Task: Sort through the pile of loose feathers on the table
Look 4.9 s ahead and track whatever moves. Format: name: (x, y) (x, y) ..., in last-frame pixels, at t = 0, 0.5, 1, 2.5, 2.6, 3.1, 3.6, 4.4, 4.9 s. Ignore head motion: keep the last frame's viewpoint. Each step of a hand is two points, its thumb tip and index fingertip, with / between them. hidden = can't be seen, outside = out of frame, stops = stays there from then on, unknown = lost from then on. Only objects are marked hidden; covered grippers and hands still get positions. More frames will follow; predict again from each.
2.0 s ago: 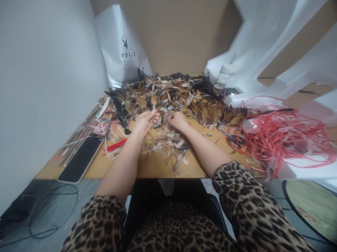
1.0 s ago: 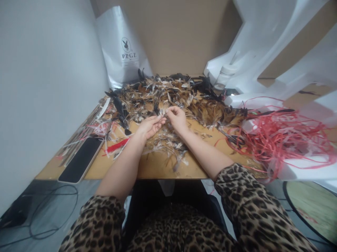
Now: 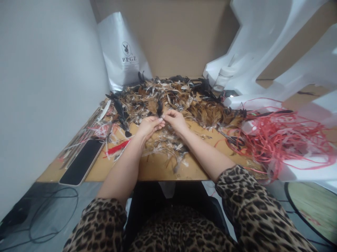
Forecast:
small bunch of brown and black feathers: (160, 110) (149, 106) (148, 106) (159, 112) (158, 110) (155, 108) (159, 109) stops
left hand: (163, 120)/(163, 121) (153, 114)/(154, 114) (153, 113)/(153, 113) (162, 119)/(163, 121) (161, 118)/(161, 120) (156, 117)/(156, 117) (160, 119)/(160, 119) (163, 120)/(163, 122) (165, 122)/(166, 124)
right hand: (162, 116)/(165, 117) (166, 119)/(164, 118) (160, 125)/(163, 125) (165, 115)/(165, 116) (167, 113)/(167, 114) (164, 115)/(164, 114) (163, 116)/(164, 118) (162, 115)/(164, 116) (162, 116)/(165, 120)

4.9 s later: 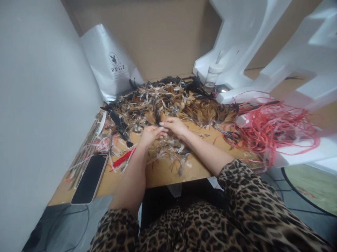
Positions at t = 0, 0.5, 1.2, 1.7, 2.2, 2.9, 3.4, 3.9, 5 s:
small bunch of brown and black feathers: (157, 118) (157, 118) (155, 115) (150, 116) (153, 117) (155, 118) (157, 118) (150, 116) (147, 116)
left hand: (164, 128)/(165, 130) (165, 129)/(165, 133) (159, 124)/(160, 125) (155, 122)/(156, 122) (158, 125)/(160, 124) (160, 126)/(160, 127) (162, 126)/(163, 129) (155, 122)/(155, 123) (152, 122)/(153, 122)
right hand: (161, 124)/(164, 127) (159, 127)/(164, 130) (165, 119)/(164, 119) (167, 126)/(168, 127) (165, 120)/(166, 120) (162, 123)/(162, 121) (162, 123)/(163, 123) (166, 123)/(165, 121) (167, 116)/(165, 117)

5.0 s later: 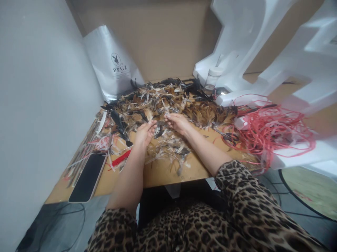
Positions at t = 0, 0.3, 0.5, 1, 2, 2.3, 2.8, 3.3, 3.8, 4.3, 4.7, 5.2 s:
small bunch of brown and black feathers: (147, 115) (155, 117) (157, 118) (157, 118) (154, 117) (156, 119) (159, 119) (157, 119) (157, 120) (158, 119) (157, 119) (152, 117)
left hand: (153, 122)/(153, 122) (160, 126)/(159, 127) (162, 127)/(162, 128) (162, 127)/(163, 128) (159, 125)/(159, 126) (160, 126)/(159, 129) (163, 127)/(161, 131) (162, 127)/(160, 129) (162, 128)/(162, 128) (163, 128)/(163, 130) (161, 127)/(161, 128) (157, 125)/(158, 124)
right hand: (167, 116)/(165, 117) (167, 116)/(165, 116) (166, 117)/(166, 119) (164, 120)/(163, 122) (159, 127)/(160, 132) (160, 129)/(162, 134) (160, 132)/(164, 135) (162, 126)/(165, 126) (163, 125)/(164, 124) (162, 125)/(165, 125) (163, 127)/(164, 126) (172, 141)/(172, 140)

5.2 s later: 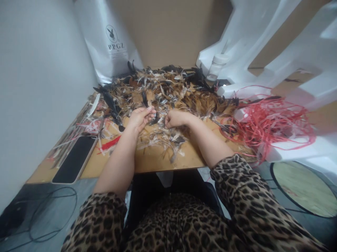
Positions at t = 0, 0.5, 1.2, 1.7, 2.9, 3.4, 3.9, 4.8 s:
small bunch of brown and black feathers: (147, 99) (146, 101) (152, 100) (155, 103) (149, 100) (146, 100) (151, 102) (148, 100)
left hand: (153, 108)/(154, 109) (150, 109)/(152, 109) (156, 110)/(157, 111) (159, 113)/(160, 115) (153, 109)/(152, 112) (152, 108)/(151, 111) (155, 111)/(154, 113) (154, 108)/(150, 112)
right hand: (168, 128)/(168, 127) (167, 106)/(164, 106) (158, 106)/(160, 112) (158, 112)/(162, 112) (164, 114)/(163, 112) (166, 113)/(165, 115) (165, 103)/(166, 105) (157, 116)/(160, 117)

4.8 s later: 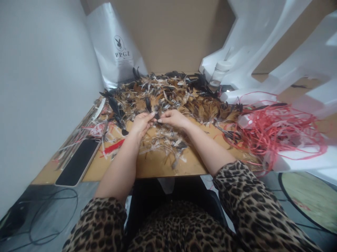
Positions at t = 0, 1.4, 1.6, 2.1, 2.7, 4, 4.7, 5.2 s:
small bunch of brown and black feathers: (151, 106) (156, 105) (156, 106) (157, 107) (159, 106) (146, 103) (144, 102) (149, 102)
long curved dark feather: hidden hidden hidden hidden hidden hidden (154, 106) (162, 114)
left hand: (156, 113)/(153, 117) (160, 115)/(160, 118) (162, 117)/(162, 119) (162, 118)/(162, 122) (162, 119)/(164, 120) (151, 110)/(152, 113) (149, 109)/(151, 110) (153, 113)/(154, 112)
right hand: (159, 121)/(163, 122) (160, 111)/(163, 114) (160, 113)/(165, 117) (158, 116)/(163, 119) (157, 114)/(162, 119) (162, 147)/(162, 147) (163, 118)/(165, 117) (166, 116)/(166, 117)

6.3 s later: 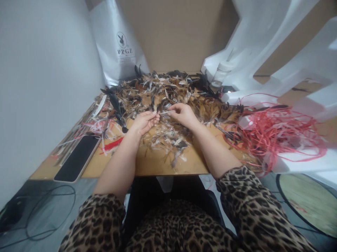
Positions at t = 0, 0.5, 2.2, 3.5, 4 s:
small bunch of brown and black feathers: (154, 104) (157, 108) (168, 111) (162, 110) (158, 110)
left hand: (157, 113)/(159, 114) (160, 115)/(160, 118) (169, 120)/(168, 123) (161, 112)/(160, 115) (163, 121)/(164, 126)
right hand: (170, 114)/(169, 110) (170, 113)/(168, 115) (176, 104)/(170, 111) (162, 117)/(162, 119) (166, 118)/(167, 121)

